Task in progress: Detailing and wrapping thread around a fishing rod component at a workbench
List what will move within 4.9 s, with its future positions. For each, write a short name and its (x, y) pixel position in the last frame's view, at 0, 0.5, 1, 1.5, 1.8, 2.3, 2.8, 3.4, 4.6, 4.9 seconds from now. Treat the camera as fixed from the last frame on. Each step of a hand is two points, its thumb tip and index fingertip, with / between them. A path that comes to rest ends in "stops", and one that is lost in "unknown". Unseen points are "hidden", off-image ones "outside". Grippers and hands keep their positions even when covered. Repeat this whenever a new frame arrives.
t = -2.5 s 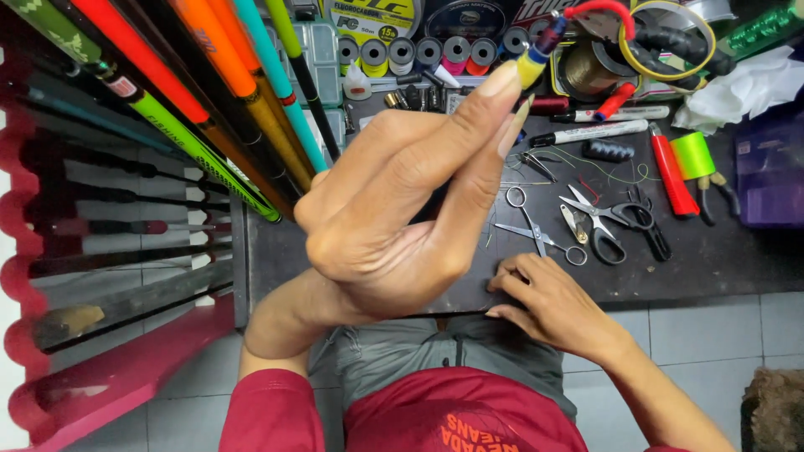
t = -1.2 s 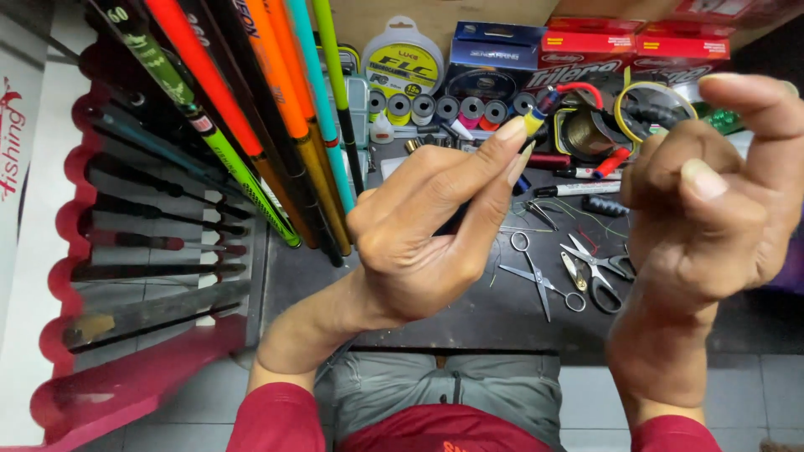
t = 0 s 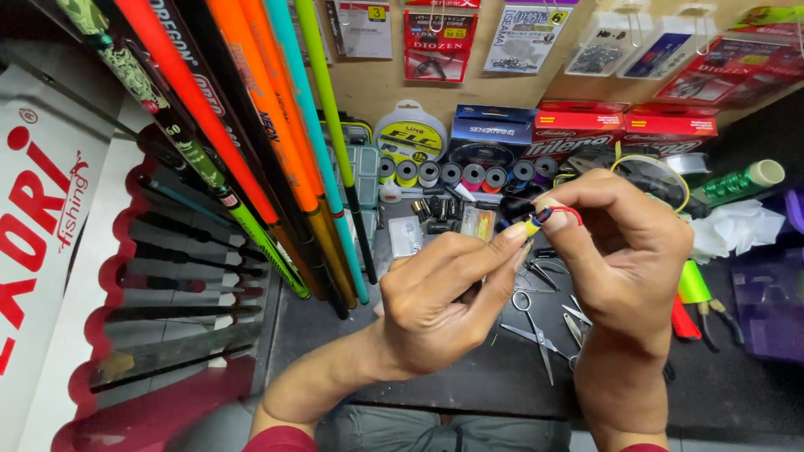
blue rod tip section with yellow band and red cord: (530, 227) (530, 225) (532, 227) (542, 226) (556, 238) (558, 243) (529, 222) (517, 224) (513, 222) (522, 234)
thin black wrapping thread: hidden (535, 258) (539, 251) (564, 227) (557, 225) (570, 207) (576, 212) (613, 329) (594, 241) (600, 241)
left hand: (520, 254)/(517, 232) (545, 296)/(517, 231) (527, 271)/(522, 233) (509, 253)/(532, 232) (525, 267)/(547, 246) (527, 273)/(548, 250) (505, 249)/(518, 228) (506, 251)/(503, 227) (501, 254)/(505, 219) (515, 268)/(518, 224)
right hand: (549, 206)/(546, 205) (526, 270)/(529, 276) (543, 254)/(543, 254) (576, 214)/(591, 223) (572, 201)/(580, 209) (587, 188)/(597, 199) (628, 213)/(592, 222) (633, 373)/(561, 342) (574, 259)/(547, 238) (571, 274)/(550, 231)

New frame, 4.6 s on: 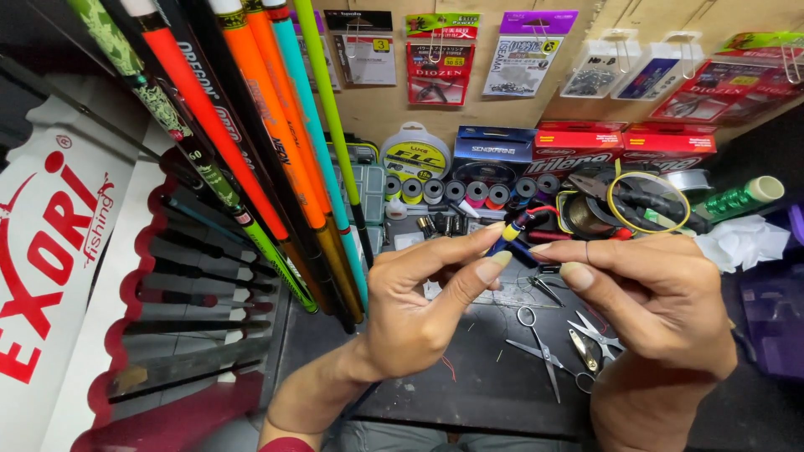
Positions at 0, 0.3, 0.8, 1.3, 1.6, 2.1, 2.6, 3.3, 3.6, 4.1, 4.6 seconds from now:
blue rod tip section with yellow band and red cord: (507, 235) (517, 246) (514, 247) (523, 250) stops
thin black wrapping thread: (587, 252) (592, 252) (607, 234) (602, 225) (609, 224) (617, 219) (608, 222) (606, 228) (599, 226) (608, 223) (620, 218)
left hand: (497, 265)/(500, 232) (511, 278)/(513, 236) (516, 280)/(506, 267) (512, 282)/(519, 270) (522, 287)/(505, 280) (516, 277)/(521, 276) (517, 284)/(501, 277) (516, 282)/(500, 276) (508, 274)/(528, 270) (519, 283)/(501, 274) (527, 288)/(513, 262)
right hand: (568, 270)/(542, 250) (565, 284)/(545, 244) (571, 269)/(566, 188) (565, 266)/(558, 180) (569, 264)/(567, 174) (565, 258)/(573, 167) (562, 260)/(561, 183) (561, 256)/(561, 199) (557, 254)/(554, 198) (556, 255)/(566, 179) (561, 256)/(569, 178)

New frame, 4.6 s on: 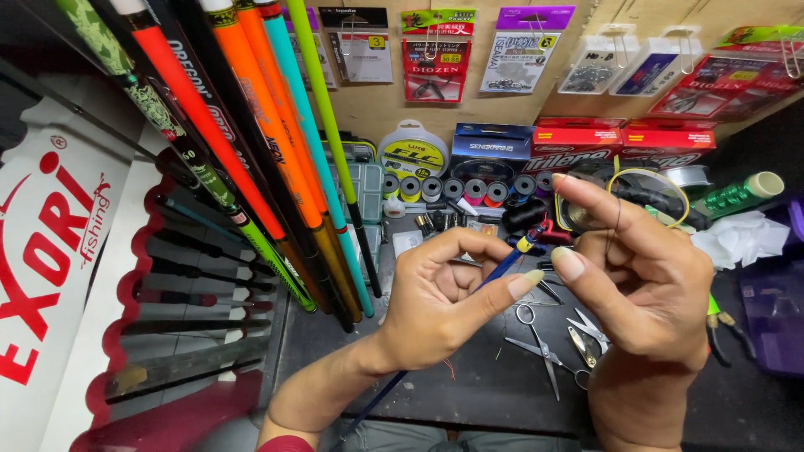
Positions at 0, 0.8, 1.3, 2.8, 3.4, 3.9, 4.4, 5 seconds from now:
thin black wrapping thread: (618, 216) (577, 257) (598, 232) (607, 226) (605, 224) (606, 221) (604, 222) (599, 225)
left hand: (525, 288)/(510, 261) (517, 278)/(493, 267) (517, 278)/(500, 272) (524, 282)/(511, 244) (524, 276)/(519, 245) stops
right hand: (558, 255)/(566, 176) (546, 280)/(531, 247) (554, 259)/(556, 193) (556, 251)/(561, 189) (557, 250)/(557, 186) (558, 250)/(556, 182) (557, 252)/(556, 184) (548, 251)/(550, 199)

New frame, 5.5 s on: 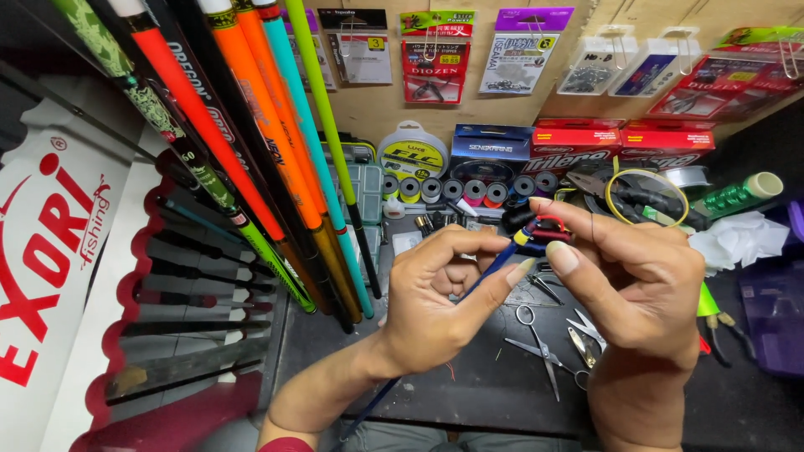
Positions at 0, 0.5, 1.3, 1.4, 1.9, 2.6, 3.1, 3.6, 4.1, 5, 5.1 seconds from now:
blue rod tip section with yellow band and red cord: (514, 245) (520, 246) (519, 247) (521, 247) (528, 249) (531, 252) (520, 250) (506, 256) (494, 243) (488, 233) (489, 232)
thin black wrapping thread: (592, 227) (593, 225) (588, 223) (588, 223) (593, 219) (610, 283) (626, 343) (696, 275) (613, 279) (612, 263) (608, 259)
left hand: (519, 274)/(507, 243) (520, 273)/(519, 256) (523, 270)/(511, 243) (523, 272)/(509, 242) (520, 273)/(519, 251) (524, 277)/(521, 257) (514, 277)/(509, 256) (501, 282)/(497, 261) (489, 272)/(480, 246) (472, 266)/(485, 229) (470, 261)/(490, 227)
right hand: (550, 249)/(545, 202) (551, 246)/(545, 199) (552, 247)/(539, 196) (554, 248)/(540, 194) (555, 248)/(542, 189) (621, 310)/(534, 184) (649, 387)/(571, 357) (652, 316)/(623, 262) (591, 294)/(570, 287) (572, 276)/(560, 259) (569, 273)/(558, 257)

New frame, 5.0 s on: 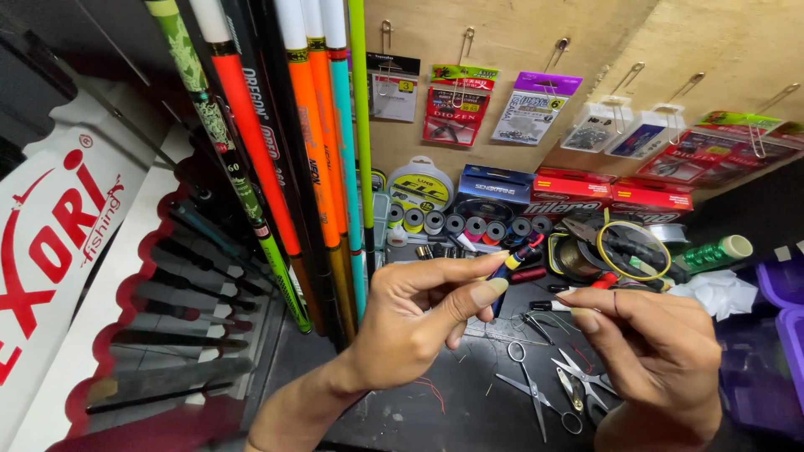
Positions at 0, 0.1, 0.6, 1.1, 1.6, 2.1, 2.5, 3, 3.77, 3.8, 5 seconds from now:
blue rod tip section with yellow band and red cord: (509, 265) (510, 264) (510, 269) (515, 273) (525, 277) (522, 273) (525, 282) (530, 281) (518, 265) (516, 264) (513, 271)
thin black wrapping thread: (614, 303) (611, 299) (621, 300) (623, 300) (618, 297) (615, 291) (611, 293) (609, 294) (628, 287) (630, 288) (644, 294)
left hand: (492, 294)/(505, 262) (492, 290)/(510, 260) (510, 301)/(488, 289) (511, 301)/(493, 295) (512, 300)/(511, 305) (508, 295)/(509, 297) (519, 314)/(518, 291) (521, 305)/(512, 306) (505, 287)/(513, 292) (500, 285)/(512, 289) (505, 301)/(496, 295)
right hand: (578, 312)/(567, 296) (576, 309)/(565, 294) (580, 311)/(576, 293) (582, 310)/(577, 296) (577, 307)/(572, 293) (576, 302)/(569, 289) (574, 305)/(566, 292) (572, 306)/(564, 293) (591, 310)/(581, 271) (593, 306)/(584, 271) (590, 297)/(596, 289)

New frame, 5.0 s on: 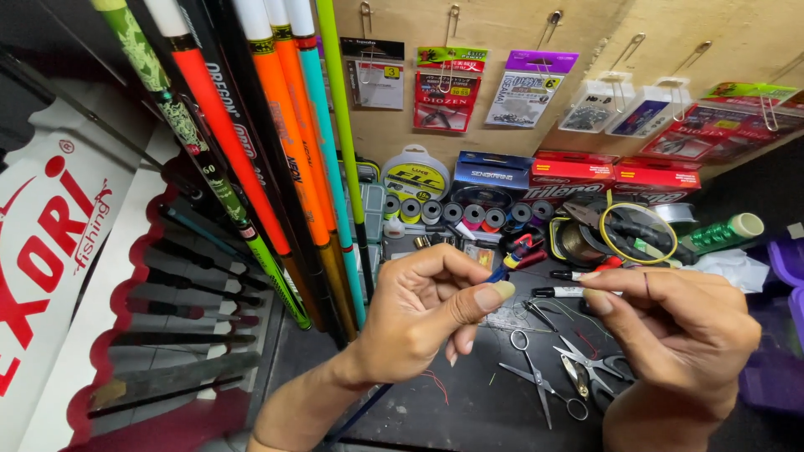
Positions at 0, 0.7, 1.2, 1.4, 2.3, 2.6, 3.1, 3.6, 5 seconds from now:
blue rod tip section with yellow band and red cord: (505, 266) (512, 274) (520, 273) (520, 275) (528, 283) (521, 279) (526, 282) (526, 279) (534, 284)
thin black wrapping thread: (646, 285) (637, 293) (630, 287) (634, 293) (622, 289) (618, 295) (614, 290) (621, 288) (609, 285)
left hand: (497, 298)/(488, 292) (514, 312)/(491, 294) (506, 299)/(504, 297) (510, 305)/(509, 291) (508, 294)/(533, 306) (521, 315)/(507, 293) (518, 307)/(506, 298) (518, 305)/(506, 294) (535, 319)/(521, 297)
right hand: (589, 289)/(595, 280) (579, 297)/(586, 287) (572, 293)/(580, 283) (576, 301)/(581, 288) (565, 296)/(573, 282) (560, 303)/(563, 288) (558, 299)/(561, 284) (562, 294)/(568, 281) (557, 294)/(558, 280)

